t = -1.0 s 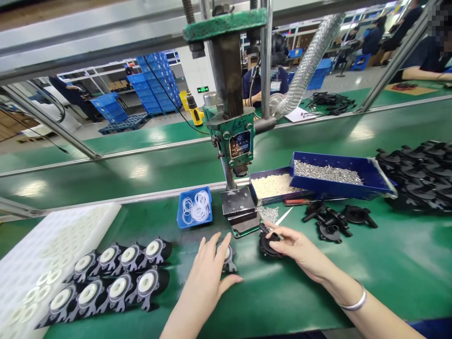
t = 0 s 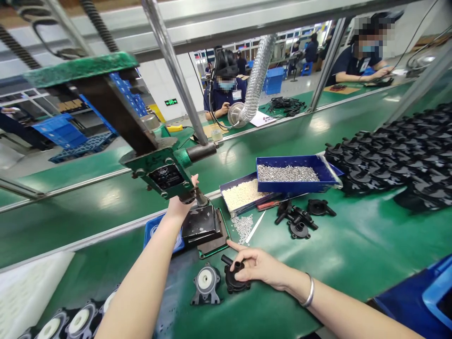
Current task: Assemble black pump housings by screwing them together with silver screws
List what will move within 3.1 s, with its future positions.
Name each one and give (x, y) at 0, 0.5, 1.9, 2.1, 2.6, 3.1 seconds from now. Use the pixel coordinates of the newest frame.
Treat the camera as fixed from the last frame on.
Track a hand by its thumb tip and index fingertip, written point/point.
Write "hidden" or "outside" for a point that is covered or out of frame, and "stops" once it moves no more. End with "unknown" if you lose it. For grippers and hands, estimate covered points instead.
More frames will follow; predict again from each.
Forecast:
black pump cover with spout: (237, 276) (240, 268) (241, 257) (233, 259) (224, 285) (235, 287)
grey pump base with white rotor: (206, 283) (206, 283) (216, 279) (224, 283) (234, 297) (232, 301)
left hand: (198, 178)/(200, 178) (210, 236)/(212, 210) (223, 295)/(213, 257) (234, 292)/(219, 260) (248, 305)/(217, 257) (251, 310)/(232, 277)
right hand: (239, 280)/(234, 272) (241, 271)/(238, 265) (243, 252)/(241, 248) (232, 256)/(234, 253) (223, 283)/(224, 277) (230, 287)/(241, 284)

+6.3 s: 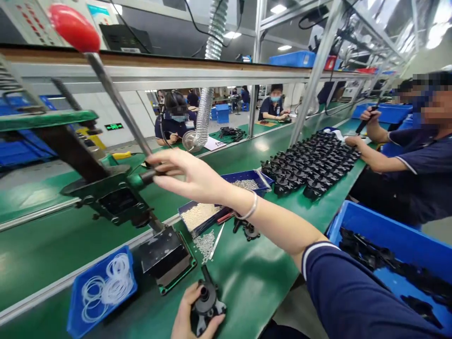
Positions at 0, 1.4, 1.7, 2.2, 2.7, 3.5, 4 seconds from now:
press lever with red knob: (115, 99) (119, 110) stops
pinch of silver screws: hidden (226, 183) (199, 244) (197, 263) (200, 265) (209, 289) (203, 285)
right hand: (154, 173)/(142, 156) (223, 185)/(225, 187) (200, 242)/(202, 243) (200, 265)/(199, 264) (208, 256)/(213, 261) (222, 278)/(221, 281) (232, 262)/(221, 257)

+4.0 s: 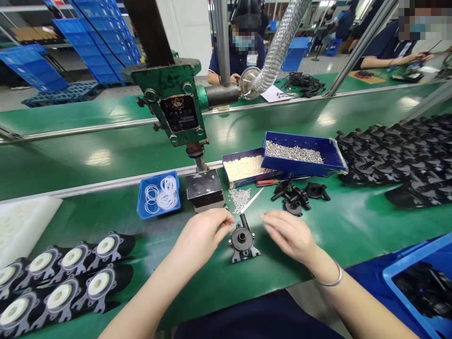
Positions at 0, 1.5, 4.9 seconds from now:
pinch of silver screws: (237, 232) (239, 242) hidden
left hand: (230, 227)/(232, 229) (249, 268)/(238, 226) (274, 158)/(264, 160)
right hand: (270, 226)/(261, 217) (255, 253)/(245, 250) unknown

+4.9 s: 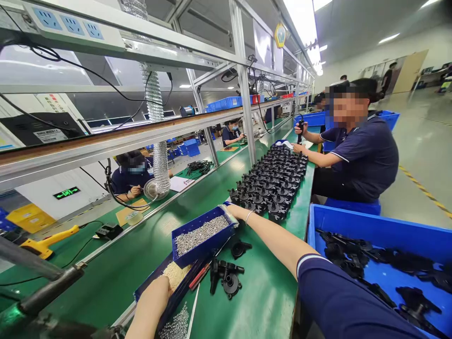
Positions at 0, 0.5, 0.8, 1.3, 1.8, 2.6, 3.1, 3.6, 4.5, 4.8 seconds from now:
black pump cover with spout: (232, 284) (232, 284) (232, 284) (232, 284) (232, 284) (232, 284) (232, 284) (231, 287) outside outside
small white shaft pin: hidden hidden hidden outside outside outside outside (222, 295) outside outside
left hand: (192, 253)/(186, 259) (178, 329)/(176, 337) unknown

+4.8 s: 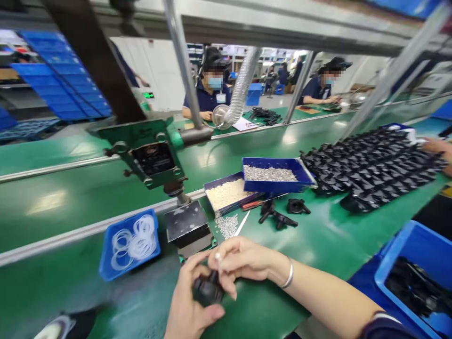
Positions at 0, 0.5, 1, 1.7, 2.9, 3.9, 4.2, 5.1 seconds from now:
black pump cover with spout: (208, 288) (204, 265) (202, 269) (206, 269) (217, 283) (200, 281) (207, 287) (207, 294)
grey pump base with white rotor: outside outside outside outside outside (203, 306) (194, 317) (197, 322)
small white shaft pin: (218, 256) (217, 247) (210, 264) (211, 267) (215, 307) hidden hidden hidden
left hand: (221, 306)/(206, 258) (211, 267)/(208, 250) (205, 268)/(203, 249) (208, 276)/(207, 249) outside (219, 318)/(194, 264) (221, 318)/(189, 266) (229, 320)/(209, 281)
right hand: (223, 270)/(216, 268) (219, 252)/(222, 258) (217, 267)/(214, 273) (219, 269)/(222, 280) (219, 275)/(210, 276) (196, 280)/(204, 275) (200, 299)/(203, 291) (200, 303)/(213, 286)

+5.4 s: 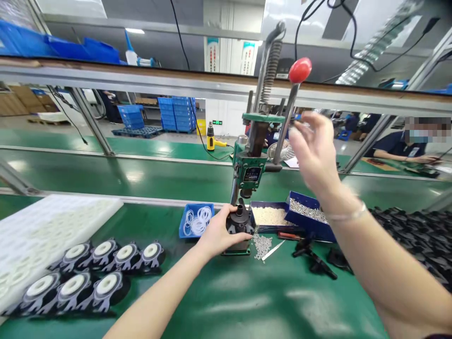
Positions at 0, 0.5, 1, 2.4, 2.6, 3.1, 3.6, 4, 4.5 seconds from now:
black pump cover with spout: (240, 218) (243, 213) (242, 214) (252, 285) (252, 284) (256, 276) stops
grey pump base with white rotor: (240, 229) (243, 220) (243, 222) (255, 300) (255, 300) (259, 291) stops
press lever with red knob: (287, 115) (294, 153) (302, 202) (281, 106) stops
pinch of silver screws: hidden hidden hidden (305, 203) (306, 198) (265, 265) (260, 264) (255, 275) (256, 277)
left hand: (251, 239)/(239, 215) (251, 225)/(241, 207) (251, 226)/(241, 206) (249, 298)/(254, 272) (248, 297)/(254, 272) (257, 282)/(252, 260) (243, 267)/(247, 265) (239, 277)/(243, 279) (243, 277)/(246, 276)

